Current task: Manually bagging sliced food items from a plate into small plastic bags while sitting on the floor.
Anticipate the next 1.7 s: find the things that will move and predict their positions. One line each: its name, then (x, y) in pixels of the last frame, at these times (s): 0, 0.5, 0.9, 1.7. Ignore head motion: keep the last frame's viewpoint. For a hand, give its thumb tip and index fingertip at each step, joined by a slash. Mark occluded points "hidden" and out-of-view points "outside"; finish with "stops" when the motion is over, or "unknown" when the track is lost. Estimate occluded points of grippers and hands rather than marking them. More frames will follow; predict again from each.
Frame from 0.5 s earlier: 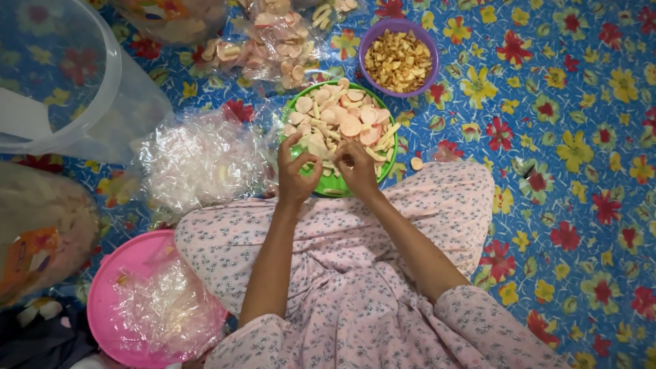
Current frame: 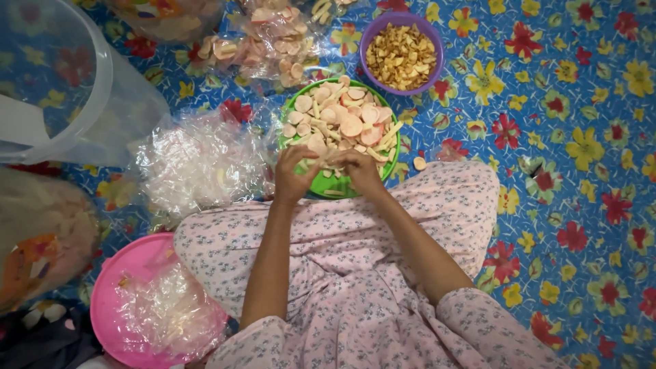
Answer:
pinch of pink round food slices: (369, 115) (369, 115) (368, 115) (351, 141)
right hand: (343, 164)/(333, 163) (342, 163)/(336, 157) (367, 118)/(362, 108) (352, 141)/(354, 134)

